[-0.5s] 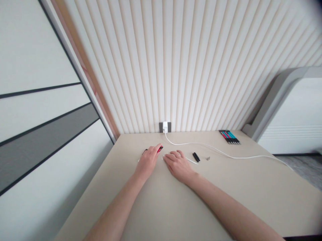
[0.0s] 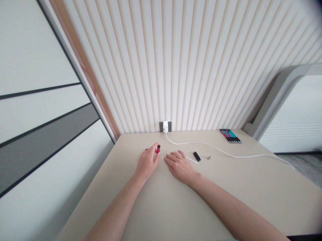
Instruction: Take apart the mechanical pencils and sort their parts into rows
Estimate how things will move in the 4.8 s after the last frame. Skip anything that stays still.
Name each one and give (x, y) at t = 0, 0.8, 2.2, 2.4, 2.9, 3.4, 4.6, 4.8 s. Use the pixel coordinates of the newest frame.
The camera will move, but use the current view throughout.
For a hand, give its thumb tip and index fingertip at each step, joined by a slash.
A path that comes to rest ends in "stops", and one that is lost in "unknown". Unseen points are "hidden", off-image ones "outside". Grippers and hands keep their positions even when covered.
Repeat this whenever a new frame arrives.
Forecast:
red pen barrel with black clip: (158, 149) (159, 152) (168, 157) (170, 158) (169, 159) (163, 152) (168, 159) (168, 159)
white pen refill: hidden hidden hidden hidden hidden hidden (182, 160) (182, 152)
left hand: (158, 153)/(159, 145) (160, 156)/(162, 147) (165, 158)/(167, 158) (166, 159)/(168, 159) (167, 163)/(170, 161) (164, 156)/(165, 154) (166, 162)/(166, 161) (166, 162)/(166, 161)
right hand: (169, 165)/(164, 160) (173, 164)/(168, 163) (180, 158)/(175, 155) (179, 158)/(175, 156) (178, 159)/(175, 157) (186, 157)/(184, 159) (184, 152)/(183, 146) (185, 150)/(187, 149)

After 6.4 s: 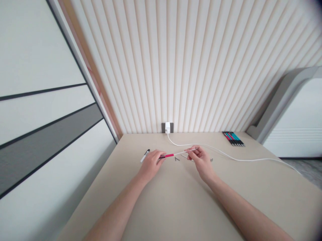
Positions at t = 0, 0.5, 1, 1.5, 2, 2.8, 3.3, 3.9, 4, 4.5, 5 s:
red pen barrel with black clip: (167, 155) (168, 158) (169, 159) (169, 160) (170, 163) (169, 157) (168, 156) stops
white pen refill: (184, 152) (182, 155) (177, 160) (178, 160) (178, 159) (179, 157) stops
small metal spring: (178, 159) (178, 159) (178, 159) (178, 159) (178, 159) (178, 159) (178, 159) (182, 156) (182, 156) stops
left hand: (164, 159)/(166, 156) (166, 161)/(167, 157) (167, 162)/(167, 158) (167, 162)/(167, 158) (168, 165)/(169, 162) (164, 160)/(166, 158) (163, 159)/(165, 157) stops
right hand: (189, 151)/(191, 152) (183, 155)/(185, 155) (179, 160)/(178, 162) (180, 161)/(179, 165) (178, 165)/(174, 165) (183, 158)/(178, 158) (182, 159)/(179, 151) (181, 158)/(181, 162) (184, 156)/(183, 159) (187, 154)/(185, 156) (187, 154)/(185, 155)

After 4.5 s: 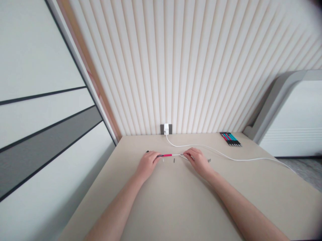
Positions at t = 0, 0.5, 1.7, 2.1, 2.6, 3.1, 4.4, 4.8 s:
black pen grip: hidden hidden hidden hidden (197, 156) (194, 156) (186, 151) (186, 151)
right hand: (185, 155)/(183, 156) (185, 154)/(184, 156) (183, 158)/(180, 159) (196, 151)/(195, 151) (196, 156)/(196, 158) (195, 158)/(193, 157) (190, 147)/(188, 148) (190, 147)/(188, 148)

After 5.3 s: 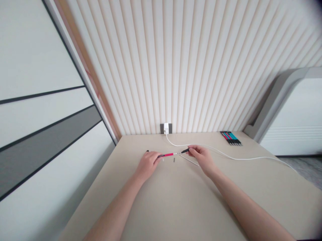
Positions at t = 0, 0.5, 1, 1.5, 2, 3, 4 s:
black pen grip: (186, 151) (179, 155) stops
right hand: (189, 148)/(188, 148) (183, 156)/(181, 154) (183, 157)/(181, 155) (183, 158)/(181, 154) (184, 157)/(181, 155) (181, 160)/(180, 158) (183, 158)/(182, 158)

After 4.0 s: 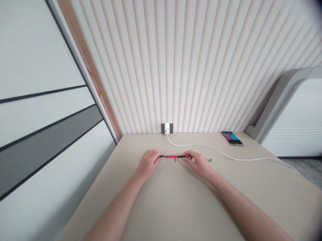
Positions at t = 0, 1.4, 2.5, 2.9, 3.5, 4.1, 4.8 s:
right hand: (184, 158)/(182, 158) (210, 160)/(208, 156) (190, 155)/(189, 154) (187, 158)/(185, 157) (190, 152)/(186, 161) (190, 154)/(188, 162) (188, 158)/(191, 169)

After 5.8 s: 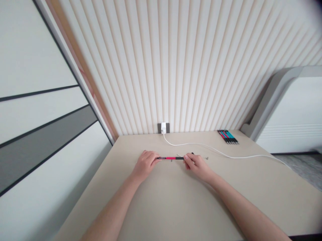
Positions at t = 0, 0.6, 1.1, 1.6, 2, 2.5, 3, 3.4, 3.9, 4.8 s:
red pen barrel with black clip: (167, 158) (162, 156) (163, 153) (170, 159) (173, 163) (175, 160) (175, 161) (175, 160) (175, 159) (209, 130)
black pen grip: (179, 158) (173, 162) (170, 166) (167, 175) (169, 179) (173, 176) (174, 176) (174, 177) (174, 176) (214, 136)
silver cone tip: hidden hidden hidden (165, 181) (167, 183) (173, 182) (174, 183) (173, 183) (174, 183) hidden
left hand: (160, 160)/(160, 160) (158, 152)/(156, 147) (167, 157)/(167, 152) (174, 165)/(173, 165) (178, 170)/(175, 168) (177, 167)/(177, 167) (178, 168)/(177, 168) (177, 167)/(177, 167) (178, 168)/(177, 168) (172, 168)/(175, 170)
right hand: (184, 157)/(187, 168) (176, 165)/(178, 173) (173, 168)/(175, 178) (177, 162)/(175, 156) (175, 161)/(175, 153) (176, 164)/(176, 148) (175, 163)/(175, 151) (176, 162)/(176, 148) (175, 163)/(174, 150) (215, 138)/(213, 138)

